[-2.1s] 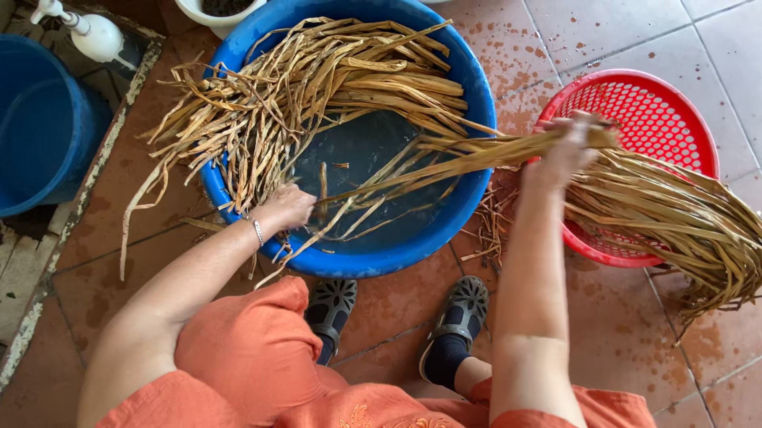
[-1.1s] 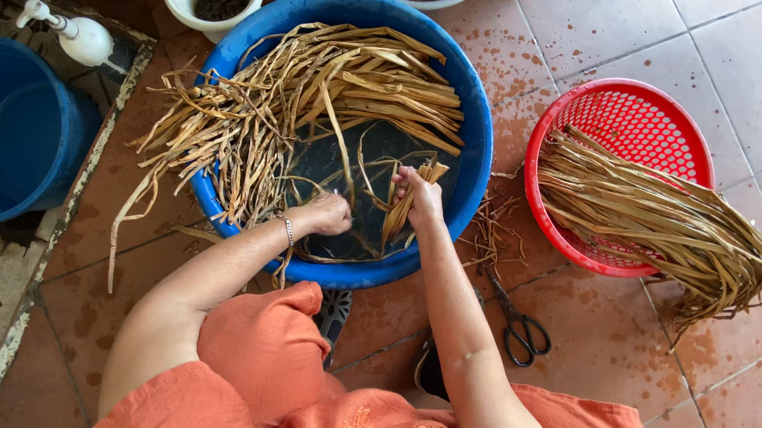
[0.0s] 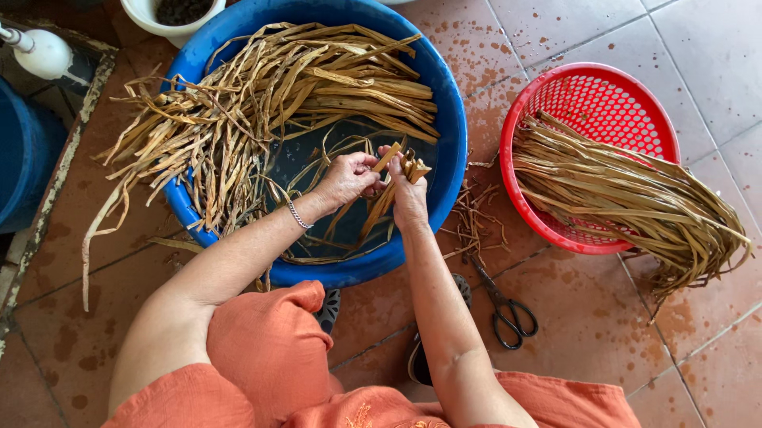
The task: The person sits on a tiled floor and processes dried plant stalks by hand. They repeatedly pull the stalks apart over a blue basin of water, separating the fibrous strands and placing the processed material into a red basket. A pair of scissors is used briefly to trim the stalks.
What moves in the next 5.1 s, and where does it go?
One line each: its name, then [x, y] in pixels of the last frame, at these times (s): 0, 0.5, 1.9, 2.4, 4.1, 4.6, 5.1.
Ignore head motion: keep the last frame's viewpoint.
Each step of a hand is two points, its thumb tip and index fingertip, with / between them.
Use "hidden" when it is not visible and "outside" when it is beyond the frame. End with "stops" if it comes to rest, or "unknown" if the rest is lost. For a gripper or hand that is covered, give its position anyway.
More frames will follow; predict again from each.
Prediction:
small bundle of dried stalks: [383, 200] [382, 199] [471, 151] [347, 186] [233, 43] [319, 152] [363, 158]
left hand: [379, 174]/[383, 165] [384, 170]/[383, 184] [329, 212]/[334, 171] [277, 226]/[272, 201] outside [353, 163]/[338, 115] [411, 176]/[420, 162]
right hand: [396, 157]/[387, 150] [405, 151]/[395, 153] [557, 118]/[535, 122] [359, 181]/[366, 177] [399, 135]/[395, 114] [391, 150]/[388, 137] [464, 185]/[465, 164]

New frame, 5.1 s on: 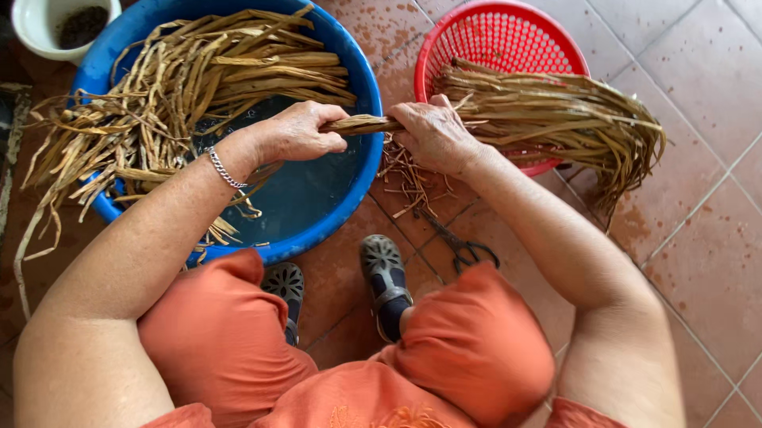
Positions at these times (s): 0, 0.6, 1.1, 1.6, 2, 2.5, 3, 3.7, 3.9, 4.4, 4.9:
small bundle of dried stalks: [292, 137] [258, 179] [260, 185] [266, 182] [268, 183] [272, 190] [274, 192] [276, 194] [267, 190] [267, 187] [276, 196]
black metal scissors: [456, 244] [453, 247] [453, 253] [447, 256] [444, 257] [455, 251] [406, 206] [419, 216] [436, 220] [411, 219] [398, 209]
left hand: [342, 144]/[350, 129] [318, 156]/[322, 153] [320, 167]/[323, 165] [324, 154]/[325, 157] [326, 148]/[328, 149] [334, 155]/[339, 156] [343, 163]/[348, 166] [351, 177]/[346, 168] [336, 174]/[334, 177] [332, 160]/[330, 177] [345, 193]/[343, 180]
right hand: [395, 141]/[390, 120] [444, 253]/[456, 242] [452, 258]/[466, 248] [450, 263]/[464, 251] [452, 262]/[468, 249] [454, 264]/[463, 246] [402, 236]/[411, 200] [411, 232]/[416, 209] [441, 252]/[433, 224] [399, 241]/[413, 213] [386, 219]/[398, 197]

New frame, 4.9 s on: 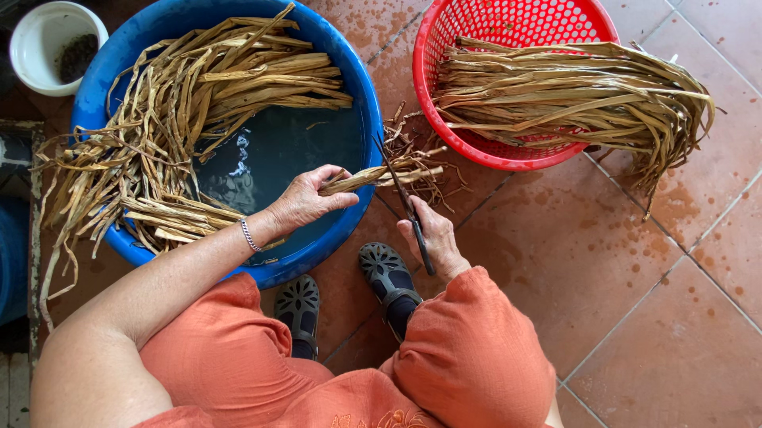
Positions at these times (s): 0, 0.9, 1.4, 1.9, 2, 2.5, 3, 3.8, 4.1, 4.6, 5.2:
small bundle of dried stalks: [283, 208] [265, 199] [265, 200] [248, 199] [246, 199] [238, 199] [245, 198] [390, 124] [450, 100] [627, 76] [589, 83]
black metal scissors: [408, 212] [428, 221] [414, 215] [426, 227] [420, 228] [406, 200] [427, 213] [434, 224] [438, 230] stops
left hand: [352, 199]/[350, 184] [323, 172]/[329, 171] [325, 179]/[331, 177] [295, 181]/[299, 178] [291, 180]/[295, 181] [279, 185]/[283, 178] [293, 194]/[292, 172] [403, 146]/[399, 127] [355, 169]/[344, 115] [300, 171]/[297, 149] [289, 179]/[283, 154]
right hand: [398, 220]/[410, 195] [420, 233]/[429, 204] [406, 223]/[411, 208] [444, 243]/[421, 234] [438, 240]/[416, 232] [406, 202]/[399, 198] [418, 230]/[436, 216] [360, 170]/[358, 150] [453, 95]/[449, 97] [680, 62]/[664, 61] [659, 69]/[659, 72]

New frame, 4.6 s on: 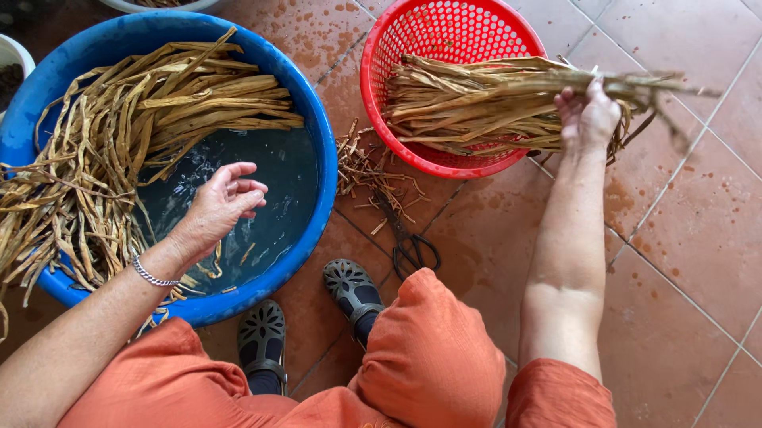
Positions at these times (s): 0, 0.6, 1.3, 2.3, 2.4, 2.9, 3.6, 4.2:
small bundle of dried stalks: [560, 86] [528, 93] hidden hidden hidden hidden hidden hidden
large pile of dried stalks: [113, 137] [113, 137] [126, 166] [66, 121] [49, 170] [133, 216] [138, 198] [138, 198]
left hand: [258, 192]/[254, 170] [248, 201]/[240, 176] [202, 201]/[109, 147] [23, 143]/[37, 114] [44, 180]/[68, 148] [249, 252]/[228, 185] [260, 216]/[268, 183] [284, 213]/[285, 209]
right hand: [602, 72]/[589, 71] [586, 78]/[586, 80] [534, 98]/[538, 92] [403, 152]/[404, 132] [390, 162]/[391, 145] [346, 206]/[345, 191] [325, 224]/[308, 196] [299, 177]/[294, 176]

